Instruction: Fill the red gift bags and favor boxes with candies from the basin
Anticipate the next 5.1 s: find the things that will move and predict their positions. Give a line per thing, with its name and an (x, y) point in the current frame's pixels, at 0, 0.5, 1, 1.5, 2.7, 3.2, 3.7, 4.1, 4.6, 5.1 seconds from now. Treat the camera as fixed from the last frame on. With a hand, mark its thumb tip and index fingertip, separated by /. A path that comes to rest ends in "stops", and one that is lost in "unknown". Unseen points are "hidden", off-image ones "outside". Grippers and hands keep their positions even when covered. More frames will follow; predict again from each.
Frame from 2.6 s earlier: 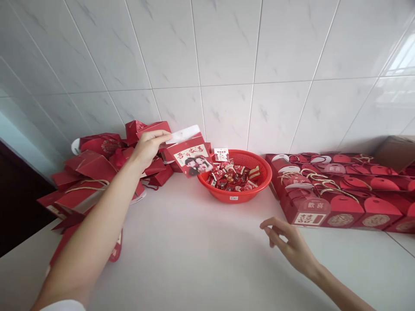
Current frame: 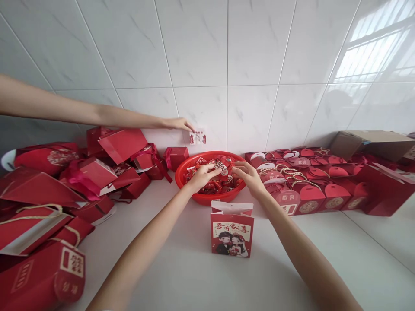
handful of red wrapped candies: (222, 168) (236, 167) (236, 168) (236, 169) (234, 171) (235, 172) stops
left hand: (225, 170)/(226, 170) (222, 166)/(223, 164) (219, 177)/(219, 172) (218, 192)/(220, 191) (220, 170)/(220, 171) (216, 177)/(220, 179) (221, 186)/(222, 187) (220, 175)/(225, 164) (223, 171)/(225, 166) (213, 195)/(223, 193)

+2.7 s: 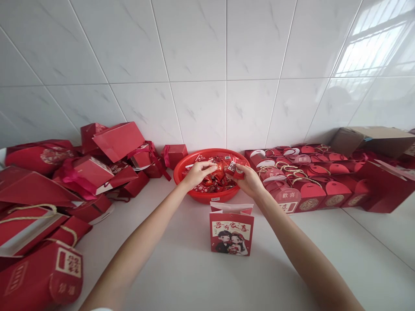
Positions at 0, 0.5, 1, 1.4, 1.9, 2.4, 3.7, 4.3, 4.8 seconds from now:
left hand: (219, 168)/(220, 169) (215, 175)/(219, 177) (220, 183)/(221, 184) (219, 172)/(224, 162) (222, 169)/(225, 164) (213, 193)/(223, 191) (214, 182)/(214, 179) (218, 166)/(215, 158) (223, 165)/(220, 160)
right hand: (234, 164)/(234, 162) (235, 162)/(233, 162) (238, 162)/(239, 160) (235, 164)/(235, 161) (233, 163)/(235, 162) (235, 162)/(238, 162) (234, 162)/(238, 162) (233, 164)/(235, 162) (227, 167)/(229, 166)

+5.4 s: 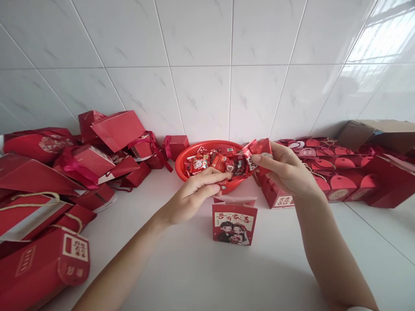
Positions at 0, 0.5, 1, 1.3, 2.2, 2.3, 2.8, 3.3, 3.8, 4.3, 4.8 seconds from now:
red gift bag with wedding couple picture: (233, 221) (233, 220) (233, 219) (232, 219) (232, 219) (232, 219) (232, 219) (233, 214) (222, 199) (221, 201) (227, 199)
handful of red wrapped candies: (254, 155) (252, 158) (252, 160) (239, 177) (234, 196) (234, 201) hidden hidden hidden hidden hidden
left hand: (222, 184)/(234, 176) (231, 199)/(238, 193) (230, 197)/(235, 197) (231, 207)/(233, 189) (230, 213)/(234, 187) (229, 213)/(234, 188) (230, 212)/(233, 200) (224, 205)/(232, 184) (209, 174)/(207, 165) (205, 172)/(206, 175) (211, 173)/(210, 182)
right hand: (252, 157)/(248, 156) (249, 160)/(246, 158) (248, 163)/(250, 166) (237, 179)/(239, 183) (235, 197)/(227, 204) (236, 199)/(229, 210) (227, 201)/(219, 203) (243, 173)/(236, 172) (232, 176)/(223, 169) (233, 169)/(232, 180) (232, 171)/(231, 175)

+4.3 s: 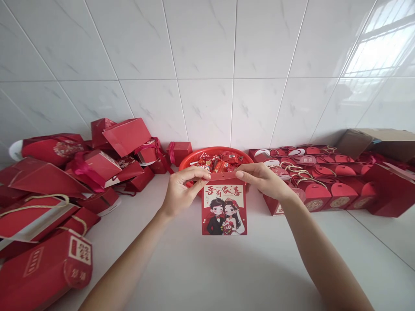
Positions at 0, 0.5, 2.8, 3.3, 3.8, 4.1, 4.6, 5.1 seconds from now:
red favor box with rounded end flaps: (47, 268) (47, 268) (47, 268) (47, 268) (113, 243) (204, 225) (211, 234) (210, 239)
left hand: (208, 177)/(210, 180) (214, 178)/(213, 186) (196, 179)/(197, 177) (98, 207)/(85, 209) (126, 222)/(108, 218) (206, 246)/(203, 205) (184, 252)/(201, 206) (193, 225)/(202, 216)

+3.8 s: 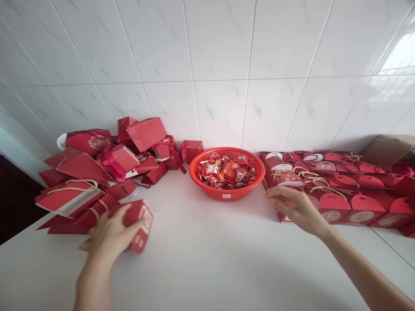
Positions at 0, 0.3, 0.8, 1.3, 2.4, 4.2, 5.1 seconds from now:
red favor box with rounded end flaps: (130, 226) (210, 221) (215, 231) (215, 237) (227, 236) (222, 231) (222, 231)
left hand: (141, 209)/(127, 204) (210, 241)/(211, 202) (189, 245)/(208, 203) (199, 220)/(209, 212) (229, 203)/(230, 204) (212, 183)/(218, 180) (224, 171)/(234, 162)
right hand: (271, 198)/(267, 201) (242, 220)/(235, 217) (226, 224)/(221, 213) (230, 218)/(229, 218) (243, 213)/(253, 214) (236, 168)/(242, 167) (232, 162)/(237, 163)

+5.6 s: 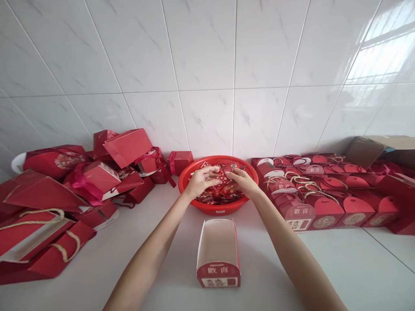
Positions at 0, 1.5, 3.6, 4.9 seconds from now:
red favor box with rounded end flaps: (219, 254) (219, 254) (219, 254) (218, 244)
handful of red wrapped candies: (225, 177) (242, 172) (223, 194) (220, 242)
left hand: (221, 182)/(220, 170) (235, 191)/(234, 192) (207, 226)/(213, 228) (208, 225)/(211, 226)
right hand: (222, 173)/(228, 174) (244, 164)/(245, 164) (211, 196)/(223, 194) (222, 207)/(221, 214)

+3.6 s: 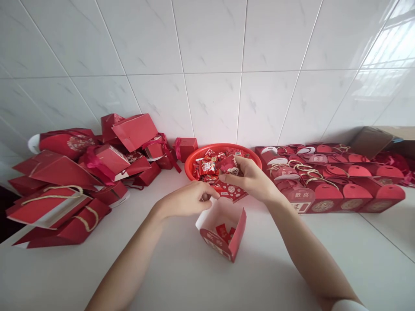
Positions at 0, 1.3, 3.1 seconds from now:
red favor box with rounded end flaps: (222, 230) (223, 221) (229, 228)
handful of red wrapped candies: (229, 175) (224, 218) hidden
right hand: (219, 175)/(229, 175) (227, 187)/(227, 193) (230, 227)/(236, 218)

